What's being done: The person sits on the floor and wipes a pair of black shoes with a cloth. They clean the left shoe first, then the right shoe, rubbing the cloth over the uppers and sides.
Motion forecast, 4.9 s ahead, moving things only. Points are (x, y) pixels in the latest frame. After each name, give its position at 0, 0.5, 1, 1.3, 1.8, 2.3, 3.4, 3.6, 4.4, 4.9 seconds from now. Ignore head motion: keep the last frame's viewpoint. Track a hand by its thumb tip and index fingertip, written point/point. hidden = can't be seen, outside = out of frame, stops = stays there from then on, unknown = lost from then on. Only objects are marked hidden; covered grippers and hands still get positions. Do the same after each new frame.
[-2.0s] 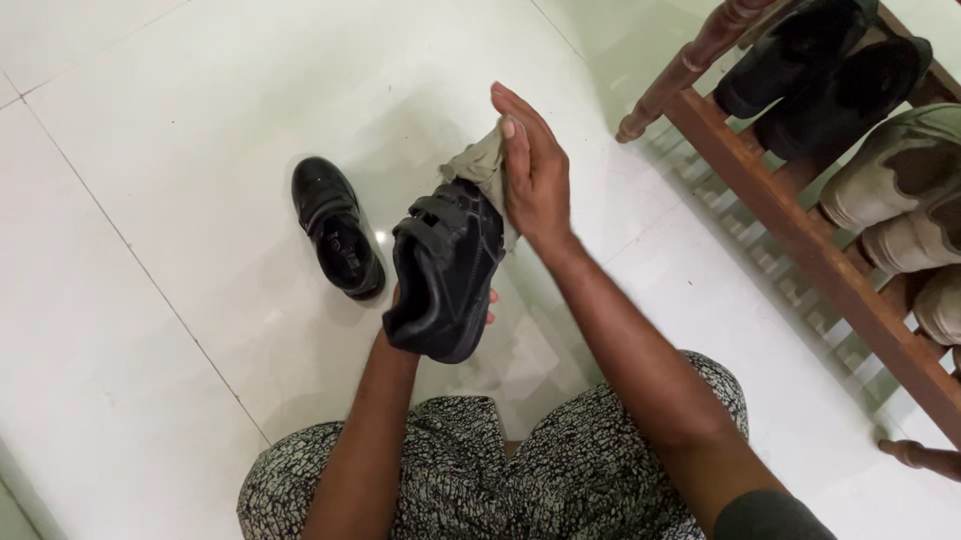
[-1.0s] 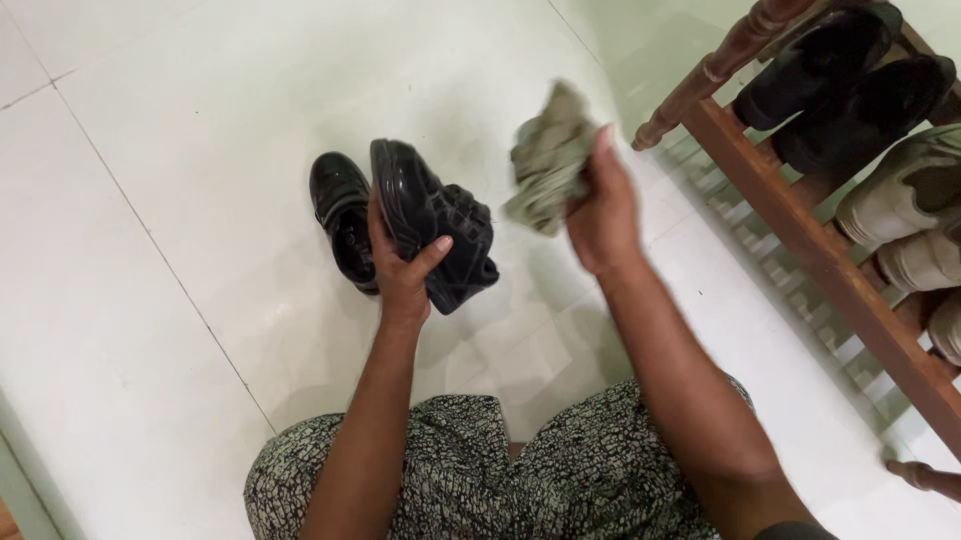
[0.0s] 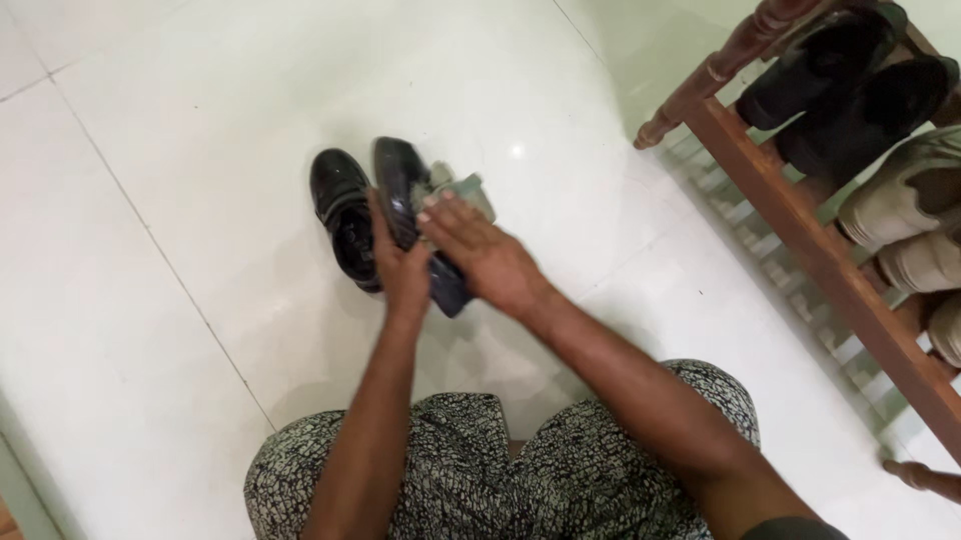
black strap shoe: (423, 228) (393, 221) (460, 265) (429, 231) (419, 205) (424, 209) (428, 203) (444, 219) (457, 214) (456, 233)
grey-green cloth: (456, 195) (522, 259) (467, 161) (449, 196) (499, 181) (520, 180) (419, 231) (556, 147) (570, 143) (529, 157)
left hand: (436, 233)/(374, 185) (386, 229)/(392, 192) (428, 242)/(467, 227) (405, 232)/(433, 214) (401, 233)/(395, 190) (463, 236)/(422, 207) (453, 228)/(374, 198) (472, 242)/(405, 197) (466, 241)/(448, 223) (482, 263)/(401, 195)
right hand: (467, 248)/(429, 206) (525, 249)/(495, 233) (475, 184)/(468, 140) (464, 222)/(461, 188) (474, 262)/(473, 179) (505, 197)/(516, 169) (474, 244)/(462, 203) (552, 168)/(563, 122) (584, 149)/(579, 127) (543, 163)/(540, 116)

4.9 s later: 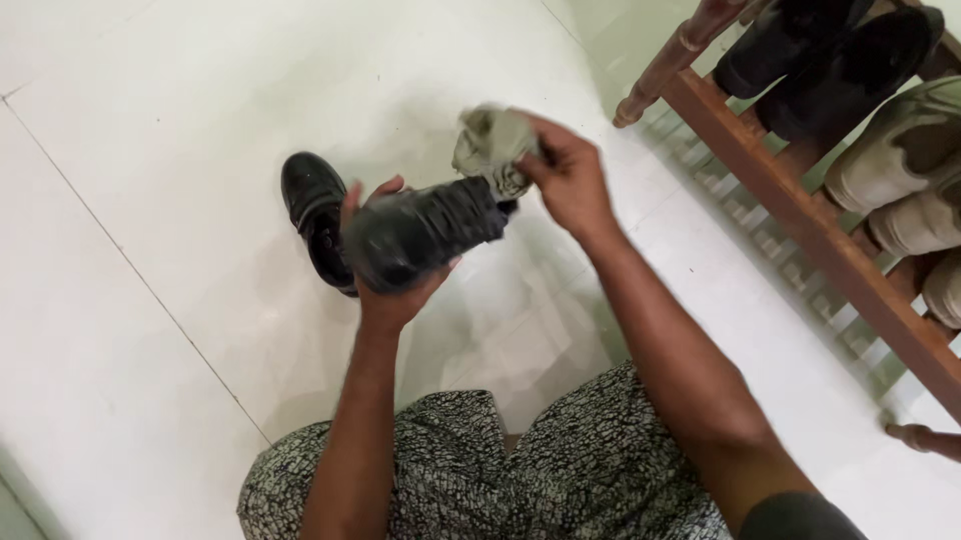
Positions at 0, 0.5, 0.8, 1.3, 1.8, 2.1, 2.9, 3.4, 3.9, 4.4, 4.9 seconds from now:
black strap shoe: (425, 233) (442, 249) (423, 231) (392, 223) (395, 222) (392, 217) (357, 214) (418, 259) (401, 225) (428, 251) (401, 221)
grey-green cloth: (495, 147) (425, 206) (481, 173) (430, 226) (514, 317) (630, 443) (460, 186) (418, 173) (482, 172) (424, 205) (498, 138)
left hand: (455, 261)/(362, 197) (418, 234)/(394, 185) (406, 225)/(379, 177) (385, 217)/(335, 178) (368, 217)/(363, 174) (369, 216)/(349, 168) (317, 216)/(359, 186) (373, 229)/(429, 203) (327, 226)/(401, 193) (375, 249)/(417, 220) (386, 266)/(396, 203)
right hand: (511, 152)/(504, 104) (477, 210)/(431, 190) (532, 183)/(480, 169) (467, 240)/(436, 228) (569, 423)/(545, 405) (613, 343)/(588, 293) (504, 203)/(476, 165) (472, 212)/(423, 164) (509, 205)/(497, 157) (462, 234)/(444, 204) (492, 176)/(504, 133)

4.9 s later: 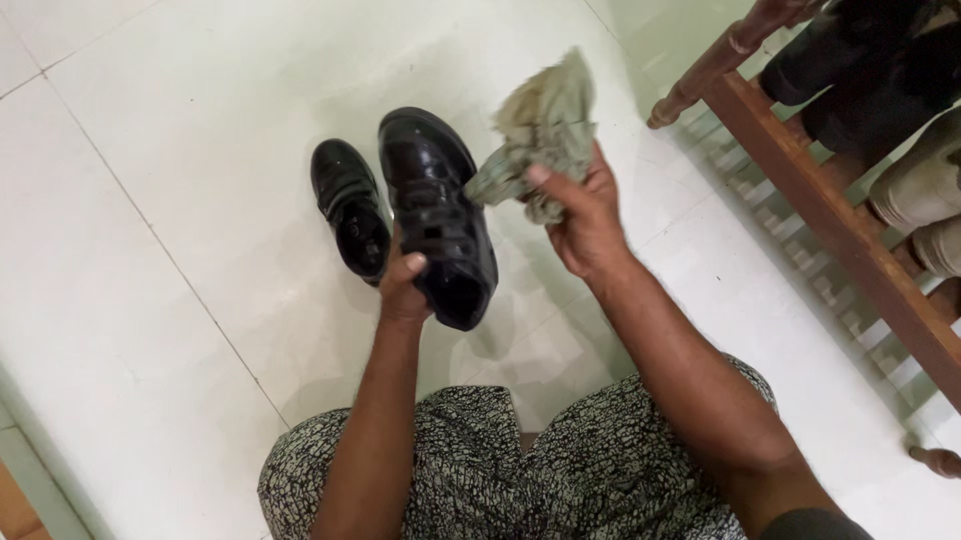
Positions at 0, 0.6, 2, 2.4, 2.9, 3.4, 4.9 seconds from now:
black strap shoe: (435, 214) (470, 226) (457, 201) (462, 205) (450, 199) (444, 195) (467, 168)
grey-green cloth: (541, 135) (494, 176) (465, 216) (510, 134) (521, 164) (525, 136) (542, 112)
left hand: (419, 259)/(430, 196) (487, 263)/(433, 183) (493, 237)/(403, 178) (492, 237)/(405, 176) (469, 227)/(392, 174) (462, 228)/(389, 173) (476, 239)/(424, 185)
right hand: (533, 173)/(546, 129) (484, 207)/(508, 159) (511, 193)/(482, 173) (513, 167)/(529, 112) (528, 179)/(511, 161) (534, 147)/(517, 127) (531, 147)/(540, 117)

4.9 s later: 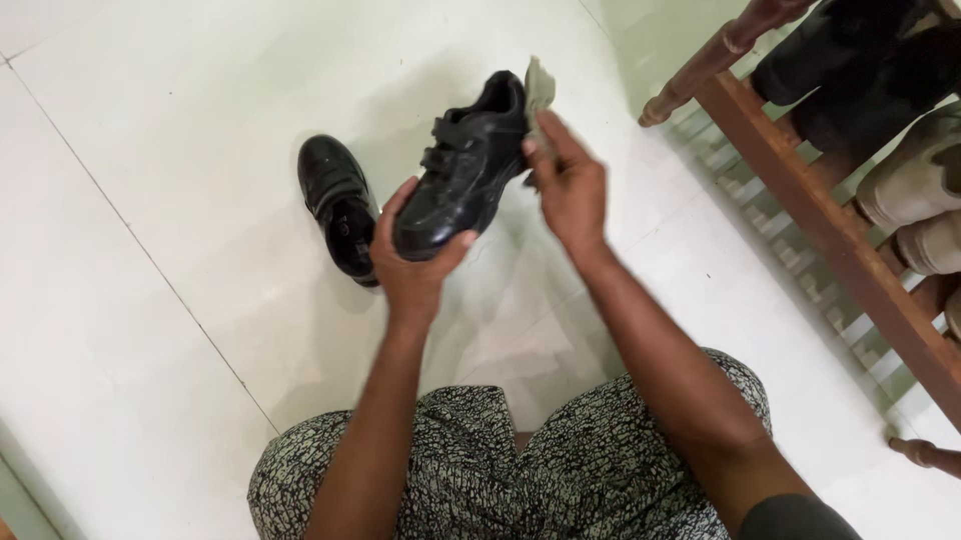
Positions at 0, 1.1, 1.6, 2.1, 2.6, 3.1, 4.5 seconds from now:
black strap shoe: (463, 165) (447, 188) (461, 188) (460, 183) (468, 189) (463, 194) (476, 195)
grey-green cloth: (538, 108) (484, 162) (485, 153) (540, 144) (522, 146) (489, 140) (487, 176)
left hand: (472, 238)/(418, 182) (461, 237)/(414, 199) (475, 242)/(433, 197) (477, 241)/(422, 207) (491, 257)/(427, 183) (490, 253)/(436, 182) (488, 268)/(460, 191)
right hand: (526, 144)/(535, 114) (504, 188)/(491, 155) (491, 178)/(492, 150) (535, 152)/(543, 132) (505, 164)/(522, 138) (483, 172)/(495, 138) (491, 234)/(484, 190)

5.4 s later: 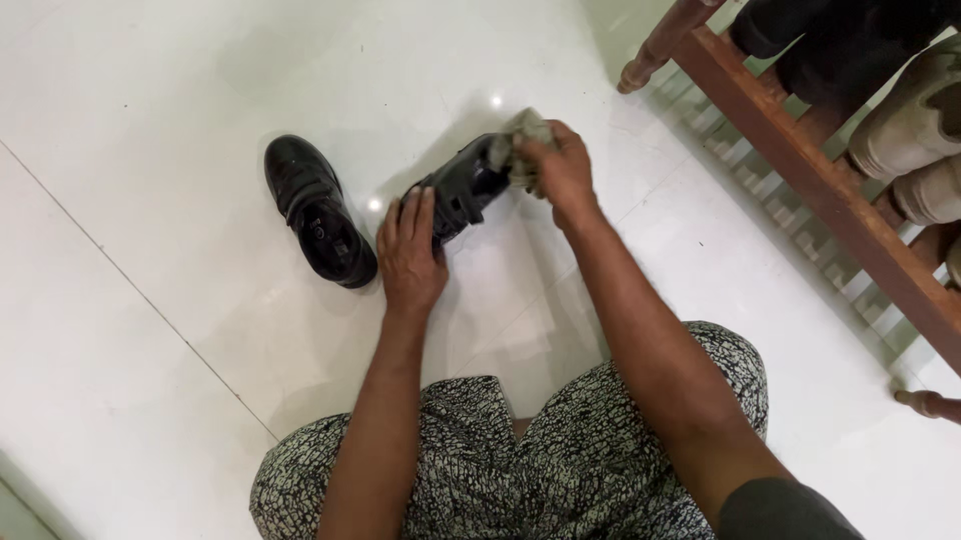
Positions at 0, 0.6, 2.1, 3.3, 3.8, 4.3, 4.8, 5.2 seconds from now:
black strap shoe: (458, 186) (431, 189) (381, 208) (421, 242) (362, 200) (403, 174) (389, 178) (397, 176)
grey-green cloth: (522, 145) (420, 182) (430, 187) (413, 141) (410, 159) (500, 171) (482, 137) (430, 188)
left hand: (435, 246)/(422, 186) (381, 216)/(387, 181) (333, 220)/(386, 186) (362, 202)/(443, 200) (320, 213)/(361, 170) (343, 201)/(357, 182) (411, 215)/(328, 187) (436, 223)/(345, 195)
right hand: (521, 137)/(527, 141) (431, 224)/(418, 205) (406, 219)/(423, 190) (437, 189)/(410, 147) (411, 255)/(404, 166) (481, 188)/(468, 154) (479, 138)/(470, 112) (439, 222)/(429, 210)

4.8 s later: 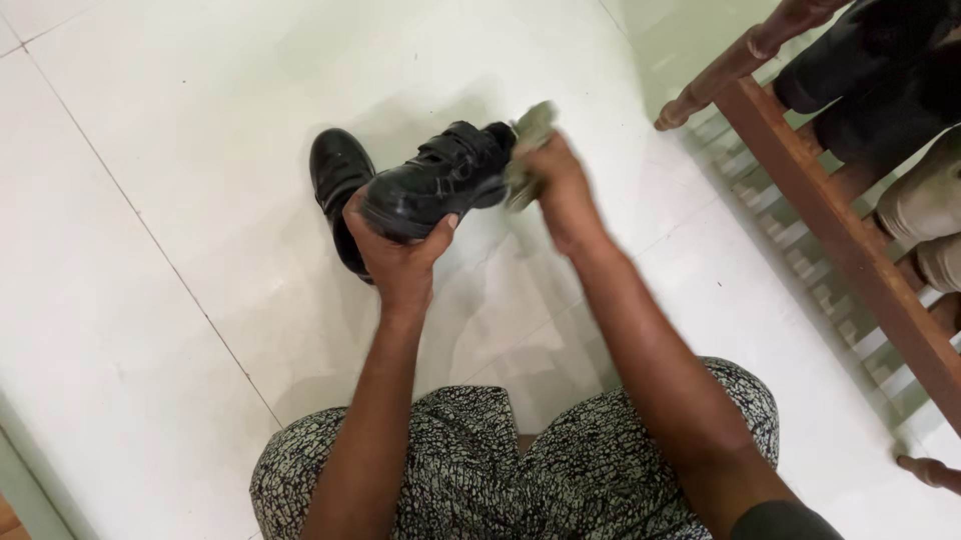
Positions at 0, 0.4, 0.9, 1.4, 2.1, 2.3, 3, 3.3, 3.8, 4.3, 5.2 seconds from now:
black strap shoe: (435, 180) (443, 180) (432, 183) (456, 196) (463, 177) (501, 198) (419, 143) (436, 144) (432, 156) (448, 143) (444, 201)
grey-green cloth: (527, 153) (472, 195) (461, 187) (460, 148) (457, 171) (512, 149) (516, 142) (548, 110) (460, 136) (398, 182) (529, 117)
left hand: (452, 218)/(376, 181) (472, 230)/(391, 191) (452, 224)/(381, 194) (478, 230)/(424, 190) (463, 229)/(464, 202) (502, 252)/(515, 234) (384, 204)/(375, 180) (421, 209)/(393, 178) (406, 217)/(383, 195) (395, 210)/(413, 200) (475, 237)/(421, 178)
right hand: (525, 154)/(518, 128) (476, 229)/(467, 217) (489, 221)/(462, 183) (510, 195)/(472, 155) (485, 203)/(470, 169) (525, 178)/(515, 158) (535, 130)/(518, 117) (531, 128)/(540, 101) (475, 185)/(444, 150) (410, 238)/(395, 212) (538, 144)/(549, 119)

